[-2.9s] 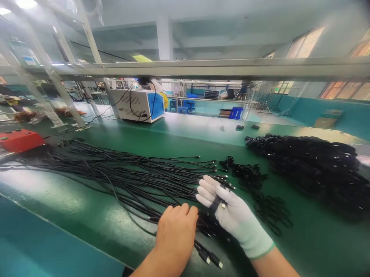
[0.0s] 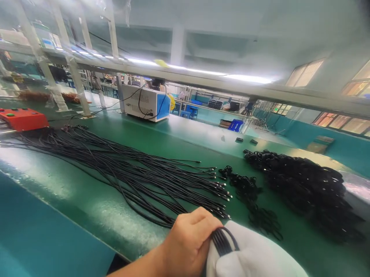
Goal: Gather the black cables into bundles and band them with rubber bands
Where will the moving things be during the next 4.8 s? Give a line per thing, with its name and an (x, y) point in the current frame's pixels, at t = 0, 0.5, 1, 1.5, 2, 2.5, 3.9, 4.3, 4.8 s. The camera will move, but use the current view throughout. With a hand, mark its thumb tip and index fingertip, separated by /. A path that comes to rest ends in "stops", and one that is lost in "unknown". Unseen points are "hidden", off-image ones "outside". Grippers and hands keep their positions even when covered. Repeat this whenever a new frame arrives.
black cable: (222, 242) (217, 237) (213, 220) (215, 217) (210, 217) (269, 195) (282, 198) (258, 193) (252, 200)
black rubber band: hidden hidden hidden hidden hidden hidden hidden (244, 197) (235, 204)
left hand: (212, 236)/(227, 236) (209, 219)/(221, 225) (202, 210)/(217, 217) (206, 209)/(209, 204) (201, 209)/(201, 207) (204, 186)/(200, 190) (244, 209)/(246, 211) (246, 195)/(239, 198) (228, 208)/(226, 209)
right hand: (220, 254)/(202, 242) (240, 220)/(218, 225) (208, 242)/(194, 209) (211, 218)/(201, 217) (204, 220)/(198, 225) (264, 188)/(252, 185) (277, 188)/(268, 185) (245, 189)/(244, 186) (248, 217)/(237, 201)

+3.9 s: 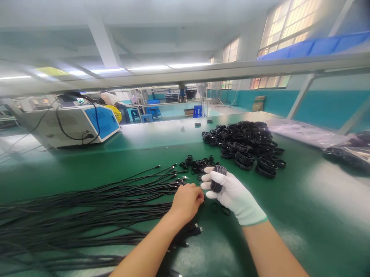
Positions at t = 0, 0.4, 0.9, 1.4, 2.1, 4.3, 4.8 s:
black cable: (218, 178) (200, 183) (187, 200) (177, 215) (181, 221) hidden hidden
black rubber band: hidden (189, 195) (173, 213) (177, 226) (168, 223) hidden hidden
left hand: (201, 201)/(203, 202) (189, 192)/(186, 198) (168, 222)/(167, 225) (172, 247)/(179, 208) (161, 226)/(158, 217) (111, 248)/(118, 246) outside
right hand: (211, 171)/(208, 169) (186, 187)/(190, 181) (182, 225)/(176, 209) (167, 240)/(166, 205) (182, 242)/(171, 214) unknown

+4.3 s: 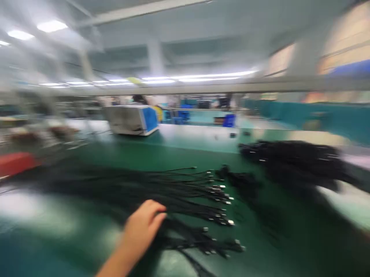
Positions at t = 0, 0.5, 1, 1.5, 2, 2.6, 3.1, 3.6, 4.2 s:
black cable: hidden (153, 257) (178, 192) (210, 223) (204, 197) (224, 231) (229, 223) (216, 253) (214, 231)
left hand: (161, 223)/(165, 224) (146, 264)/(146, 259) (159, 194)/(166, 188) (204, 211)/(210, 216) (179, 192)/(182, 194) (210, 211)/(213, 215) (194, 214)/(195, 222) (212, 224)/(207, 223) (203, 244)/(199, 249)

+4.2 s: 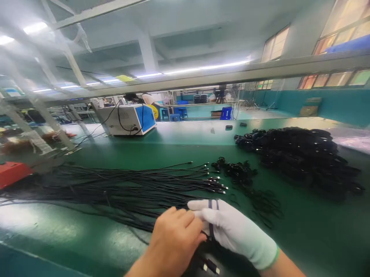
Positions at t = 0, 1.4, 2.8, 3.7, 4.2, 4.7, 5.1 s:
black cable: (211, 219) (203, 234) (209, 251) (209, 241) (210, 253) (204, 260) (199, 238)
left hand: (201, 231)/(197, 237) (185, 214)/(193, 220) (200, 225)/(197, 226) (197, 240)/(202, 235) (201, 248)/(214, 232) (195, 239)/(211, 240) (191, 227)/(206, 230)
right hand: (207, 212)/(197, 207) (205, 218)/(192, 212) (204, 233)/(191, 242) (210, 268)/outside outside unknown

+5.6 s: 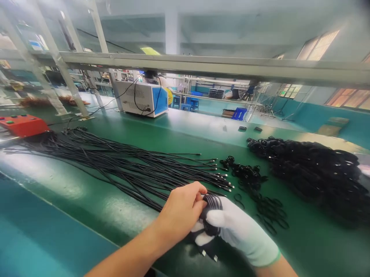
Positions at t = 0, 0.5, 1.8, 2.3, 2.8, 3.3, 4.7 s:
black cable: (212, 212) (208, 214) (241, 183) (238, 196) (221, 200) (214, 200) (223, 210)
black rubber band: hidden hidden (225, 186) (221, 202) (212, 202) (209, 206) hidden
left hand: (202, 202)/(208, 198) (199, 205)/(202, 205) (226, 183)/(221, 189) (212, 198)/(210, 200) (208, 216)/(219, 187) (204, 206)/(207, 210) (221, 202)/(229, 191)
right hand: (208, 218)/(197, 211) (198, 222)/(194, 223) (230, 180)/(228, 175) (235, 211)/(221, 198) (211, 212)/(207, 182) (208, 209)/(206, 194) (230, 203)/(201, 204)

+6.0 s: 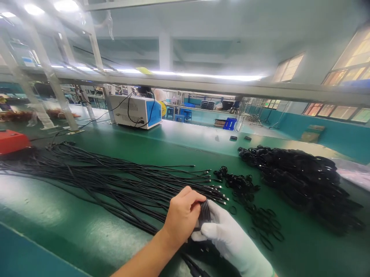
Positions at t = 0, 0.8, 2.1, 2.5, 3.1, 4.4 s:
black cable: (204, 214) (211, 205) hidden hidden hidden hidden
black cable: hidden hidden hidden (138, 230) (189, 200) (227, 227)
left hand: (195, 204)/(207, 202) (193, 191)/(196, 185) (121, 206)/(124, 206) (129, 229)/(131, 230) (168, 192)/(175, 191) (213, 234)/(211, 238)
right hand: (204, 229)/(196, 205) (211, 209)/(204, 198) unknown

